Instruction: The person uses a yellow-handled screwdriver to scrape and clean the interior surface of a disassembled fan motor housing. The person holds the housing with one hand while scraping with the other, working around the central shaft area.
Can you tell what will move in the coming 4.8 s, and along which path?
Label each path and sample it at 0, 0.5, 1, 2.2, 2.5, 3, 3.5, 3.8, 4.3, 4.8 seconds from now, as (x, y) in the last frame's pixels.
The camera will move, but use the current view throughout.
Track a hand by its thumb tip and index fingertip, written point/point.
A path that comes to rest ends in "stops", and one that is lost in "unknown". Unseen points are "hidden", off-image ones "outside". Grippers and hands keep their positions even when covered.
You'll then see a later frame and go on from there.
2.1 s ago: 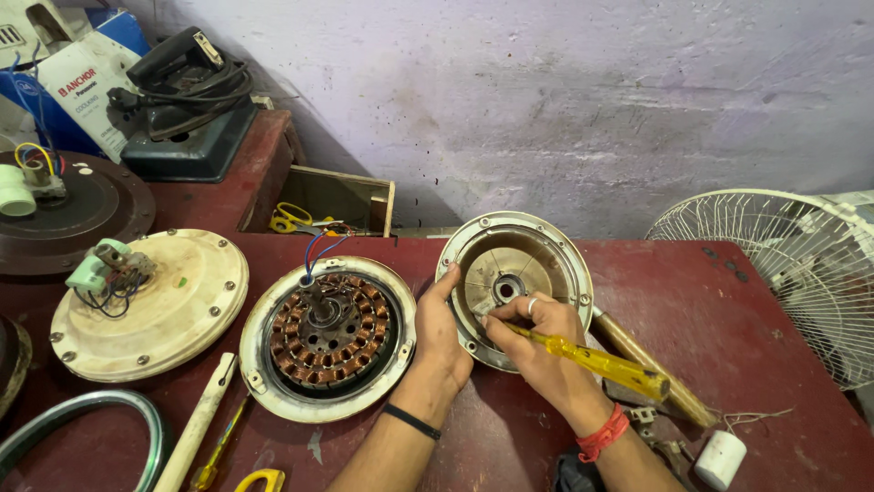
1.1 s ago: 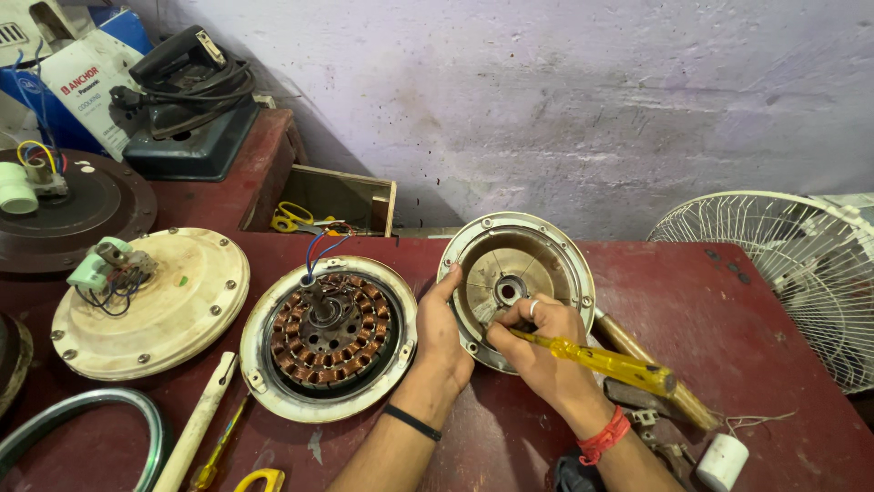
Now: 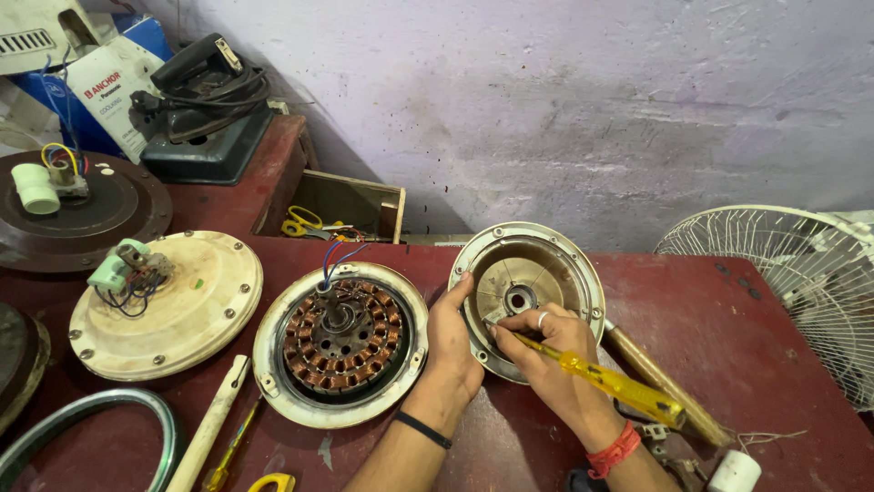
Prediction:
yellow-handled screwdriver: (591, 373) (597, 376) (598, 372) (591, 380) (603, 365) (535, 363) (618, 355) (618, 356) (597, 355) (571, 370)
right hand: (498, 334)/(502, 323) (514, 322)/(518, 315) (513, 322)/(520, 319) (504, 330)/(510, 325) (516, 310)/(523, 300) (521, 296)/(535, 289) (531, 310)/(533, 304) (537, 319)/(522, 306) (519, 336)/(518, 327) (511, 333)/(508, 321)

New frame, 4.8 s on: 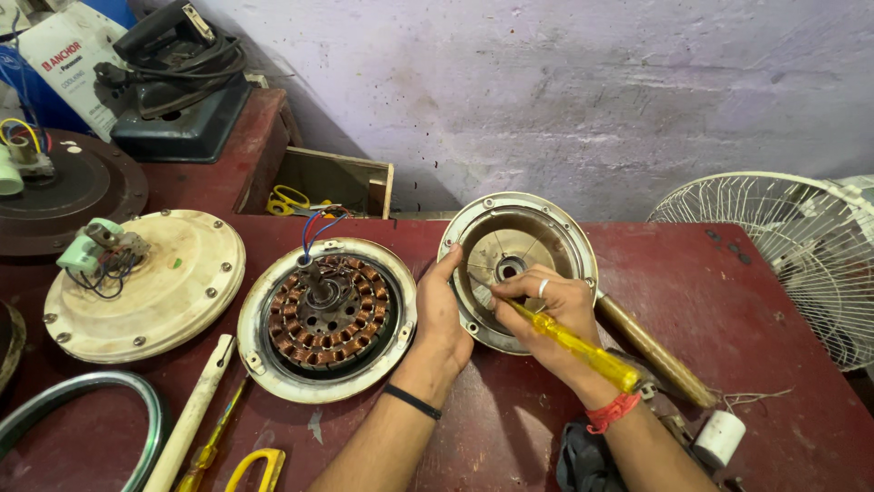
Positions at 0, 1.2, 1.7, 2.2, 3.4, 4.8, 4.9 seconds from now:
yellow-handled screwdriver: (560, 335) (557, 342) (544, 345) (548, 357) (562, 339) (567, 343) (557, 358)

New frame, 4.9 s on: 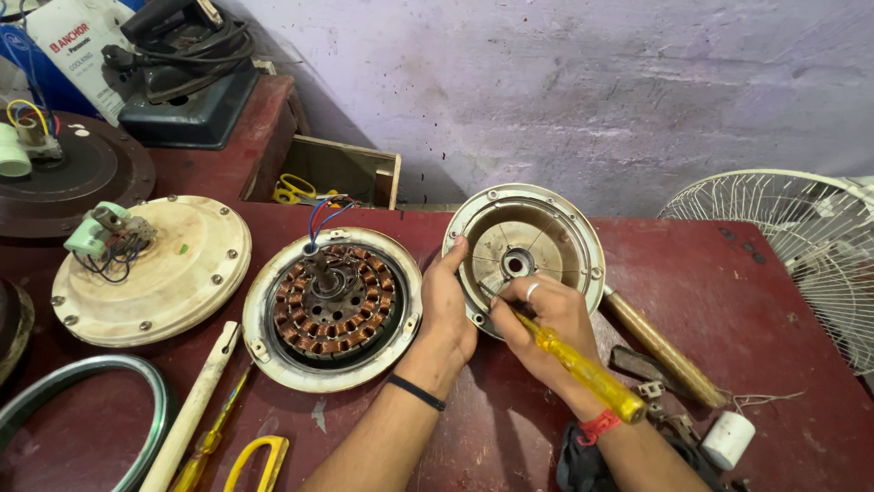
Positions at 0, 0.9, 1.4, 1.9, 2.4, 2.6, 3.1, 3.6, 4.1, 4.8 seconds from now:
yellow-handled screwdriver: (563, 353) (579, 335) stops
right hand: (502, 302)/(503, 299) (514, 286)/(517, 291) (517, 286)/(522, 288) (517, 285)/(518, 288) (517, 286)/(518, 289) (517, 286)/(519, 287) (515, 285)/(519, 285) (514, 286)/(518, 288) (515, 286)/(521, 286) (509, 291)/(510, 289)

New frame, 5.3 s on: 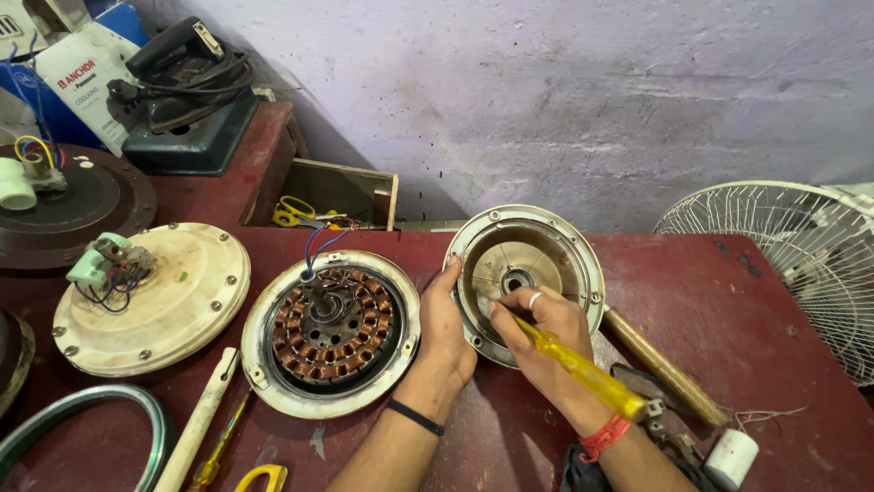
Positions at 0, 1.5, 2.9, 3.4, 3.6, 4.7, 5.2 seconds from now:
yellow-handled screwdriver: (564, 355) (548, 372) (550, 373) (542, 368) (549, 370) (540, 367) (547, 365)
right hand: (495, 308)/(503, 305) (488, 316)/(505, 321) (489, 318)/(504, 319) (491, 314)/(506, 323) (492, 313)/(507, 320) (487, 312)/(498, 309) (492, 309)/(501, 308)

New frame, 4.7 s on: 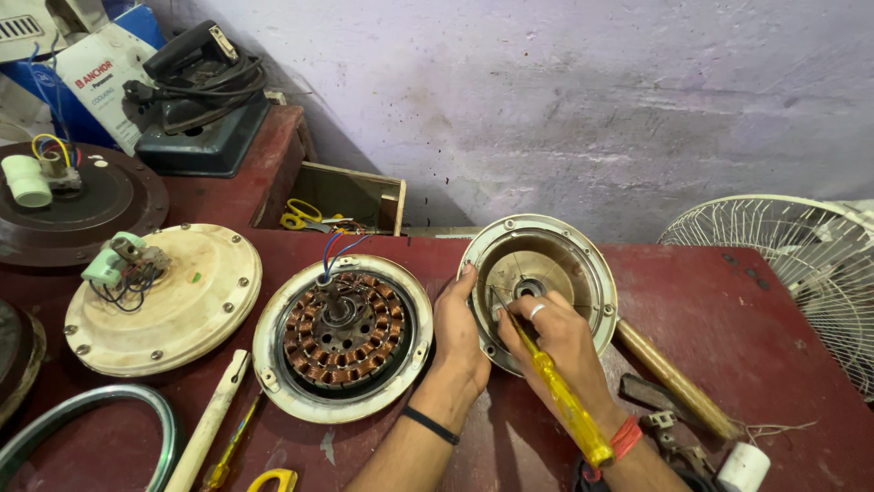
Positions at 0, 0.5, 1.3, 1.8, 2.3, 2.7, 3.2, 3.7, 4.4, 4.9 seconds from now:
yellow-handled screwdriver: (552, 376) (559, 374) (587, 363) (567, 371) (579, 371) (555, 383) (567, 382) (575, 373) (569, 382) (563, 384)
right hand: (499, 319)/(511, 317) (505, 316)/(512, 316) (527, 298)/(534, 315) (513, 307)/(519, 312) (525, 306)/(531, 316) (506, 319)/(519, 324) (512, 317)/(521, 326) (522, 309)/(531, 322) (512, 318)/(520, 322) (510, 320)/(522, 328)

